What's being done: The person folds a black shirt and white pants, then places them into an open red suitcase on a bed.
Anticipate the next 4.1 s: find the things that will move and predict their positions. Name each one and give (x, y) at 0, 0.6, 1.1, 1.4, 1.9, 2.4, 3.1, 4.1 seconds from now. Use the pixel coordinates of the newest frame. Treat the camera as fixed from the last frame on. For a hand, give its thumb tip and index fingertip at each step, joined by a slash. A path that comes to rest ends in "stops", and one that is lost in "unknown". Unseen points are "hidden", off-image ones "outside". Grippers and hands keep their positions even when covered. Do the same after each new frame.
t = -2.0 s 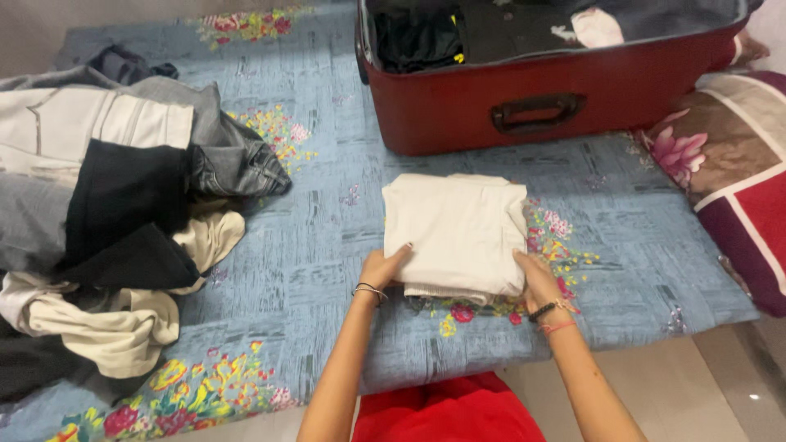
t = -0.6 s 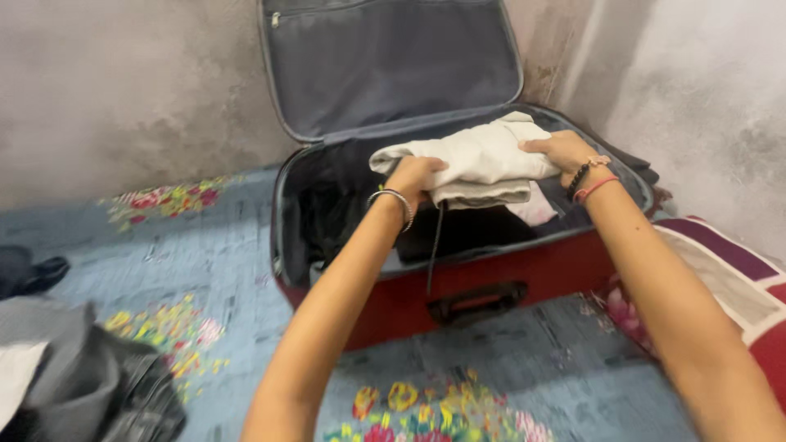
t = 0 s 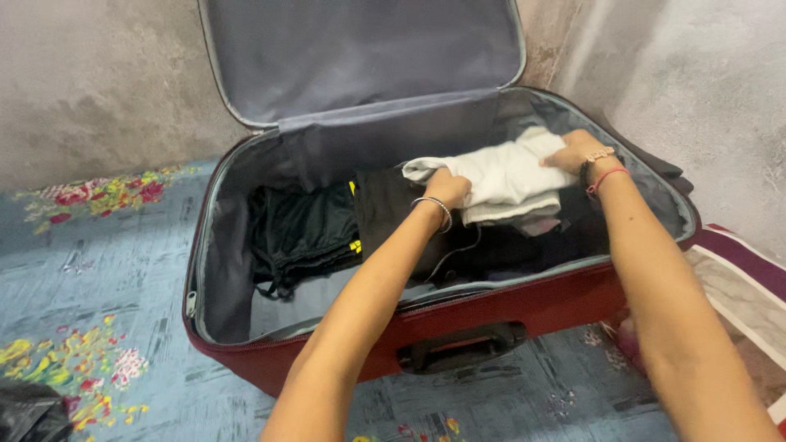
folded white pants: (501, 179) (484, 187) (496, 207) stops
blue-grey denim jeans: (31, 415) (31, 415) (31, 415) (31, 415) (31, 415) (31, 415) (31, 415) outside
left hand: (465, 183)/(459, 180) (455, 241)/(469, 212) (451, 281)/(438, 227) (409, 378)/(389, 307) outside outside outside outside
right hand: (542, 166)/(561, 153) (532, 229)/(522, 203) (477, 267)/(463, 225) (403, 368)/(390, 309) outside outside outside outside

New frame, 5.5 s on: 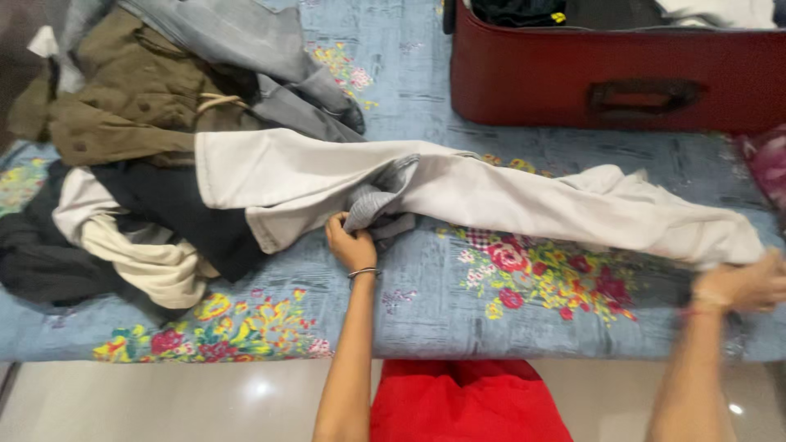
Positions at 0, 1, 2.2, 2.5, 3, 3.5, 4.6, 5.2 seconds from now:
off-white jeans: (491, 203) (528, 222) (620, 223) (614, 227) (604, 230) (560, 256) (547, 224) (581, 240)
blue-grey denim jeans: (276, 80) (312, 115) stops
left hand: (355, 225)/(347, 217) (415, 239)/(402, 221) (520, 241)/(539, 186) (549, 239)/(546, 186) (554, 244)/(548, 217) (639, 321)/(626, 306) (488, 198)/(477, 194) (392, 173)/(389, 159)
right hand: (762, 262)/(773, 244) (487, 182)/(485, 162) (610, 263)/(630, 227) (683, 285)/(759, 286) (642, 263)/(701, 226) (577, 202)/(528, 185) (593, 306)/(599, 260) outside

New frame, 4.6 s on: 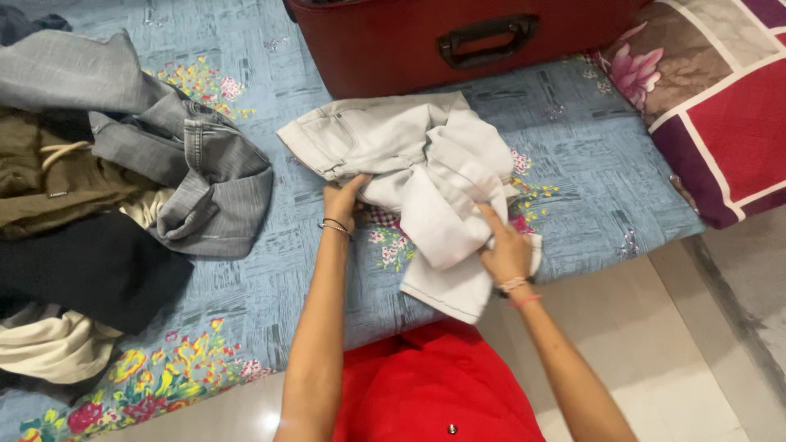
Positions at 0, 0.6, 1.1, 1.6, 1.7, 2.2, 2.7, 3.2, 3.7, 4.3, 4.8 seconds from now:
off-white jeans: (430, 184) (456, 191) (453, 209) (453, 205) (449, 204) (435, 202) (412, 207) (401, 201) (313, 179) (349, 182) (349, 182)
left hand: (368, 175)/(361, 173) (258, 176)/(254, 163) (305, 214)/(306, 198) (308, 199)/(315, 186) (306, 199)/(315, 189) (247, 229)/(232, 238) (245, 267)/(241, 260) (261, 277)/(241, 278) (145, 258)/(115, 246) (305, 230)/(283, 209) (311, 228)/(289, 207)
right hand: (489, 249)/(481, 205) (687, 122)/(700, 125) (414, 256)/(405, 228) (413, 260)/(404, 234) (413, 260)/(404, 235) (410, 260)/(403, 236) (333, 150)/(327, 139) (316, 123)/(318, 111) (227, 141)/(209, 90) (336, 240)/(326, 210) (445, 223)/(464, 187)

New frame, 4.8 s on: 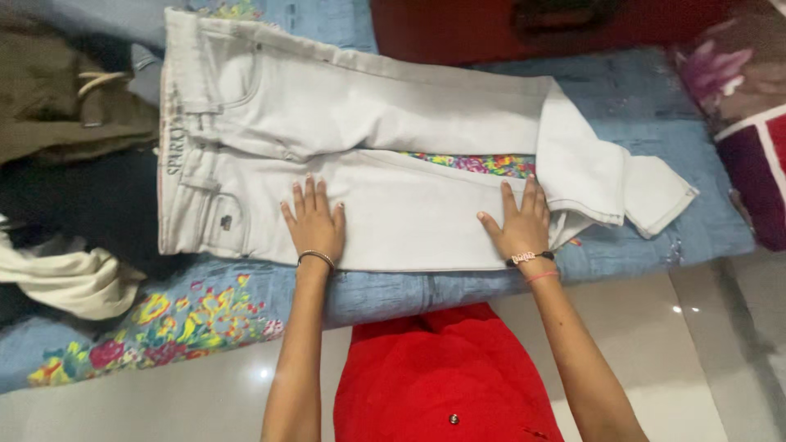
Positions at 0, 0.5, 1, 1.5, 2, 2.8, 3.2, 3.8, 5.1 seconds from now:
off-white jeans: (387, 166) (396, 166) (386, 172) (423, 171) (434, 161) (414, 175) (427, 172) (454, 213) (448, 223)
left hand: (340, 205)/(319, 181) (490, 238)/(483, 199) (509, 263)/(524, 219) (554, 263)/(557, 219) (570, 259)/(564, 215) (469, 139)/(466, 80) (455, 128)/(452, 119) (481, 248)/(488, 239) (496, 275)/(513, 258)
right hand: (480, 217)/(504, 181) (595, 152)/(626, 117) (656, 219)/(685, 217) outside (732, 154)/(747, 135) (613, 107)/(597, 101) (639, 142)/(640, 129) (734, 224)/(715, 212) (774, 213)/outside

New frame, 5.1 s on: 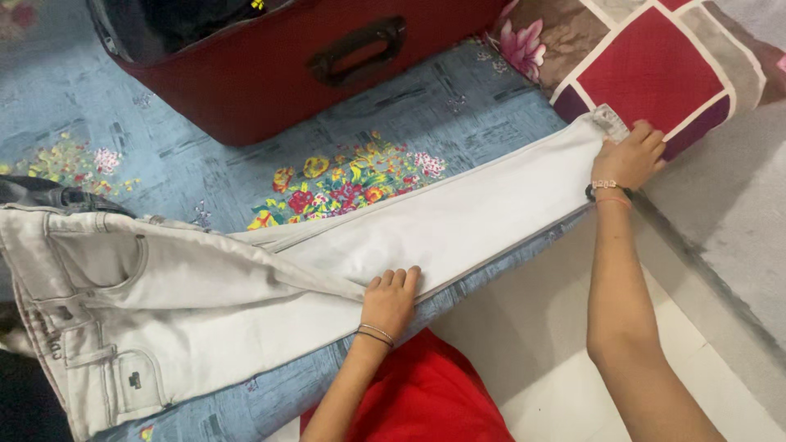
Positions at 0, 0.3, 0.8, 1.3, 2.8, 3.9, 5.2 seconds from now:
off-white jeans: (332, 270) (338, 259) (371, 218) (370, 223) (361, 230) (364, 229) (337, 237)
left hand: (407, 292)/(414, 270) (407, 288)/(414, 267) (440, 251)/(440, 223) (444, 251)/(441, 224) (143, 337)/(189, 295) (133, 304)/(128, 320) (78, 338)/(37, 363)
right hand: (609, 139)/(634, 130) (607, 116)/(623, 112) (617, 56)/(641, 36) (587, 108)/(620, 78) (320, 286)/(291, 284) (260, 192)/(265, 190) (335, 234)/(326, 211)

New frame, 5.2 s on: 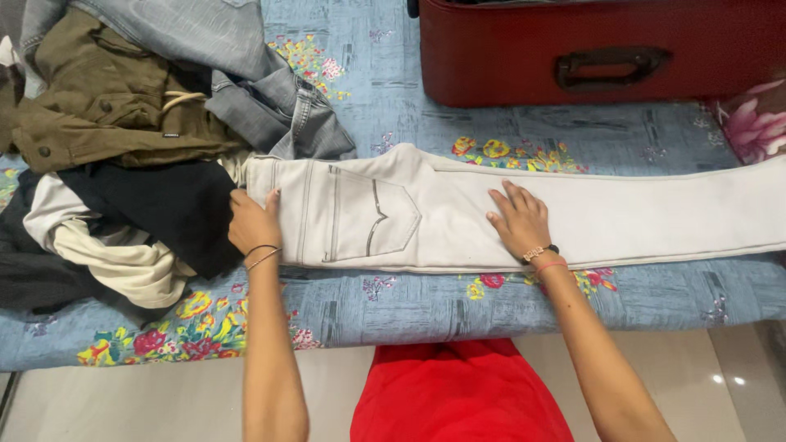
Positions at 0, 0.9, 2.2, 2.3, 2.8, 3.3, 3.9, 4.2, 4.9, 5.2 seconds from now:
off-white jeans: (510, 215) (524, 210) (524, 210) (524, 210) (524, 210) (524, 210) (553, 206) (548, 200) (512, 205) (460, 209)
left hand: (275, 191)/(240, 194) (468, 200)/(470, 195) (505, 234)/(512, 207) (506, 234)/(512, 206) (527, 243)/(523, 209) (572, 257)/(568, 217) (616, 263)/(612, 215) (631, 279)/(634, 230) (619, 235)/(617, 208) (546, 197)/(546, 201)
right hand: (489, 215)/(492, 191) (496, 230)/(504, 229) (512, 250)/(517, 231) (515, 252)/(517, 233) (547, 247)/(550, 213) (657, 222)/(675, 196) outside outside (674, 182)/(698, 177) (548, 219)/(556, 207)

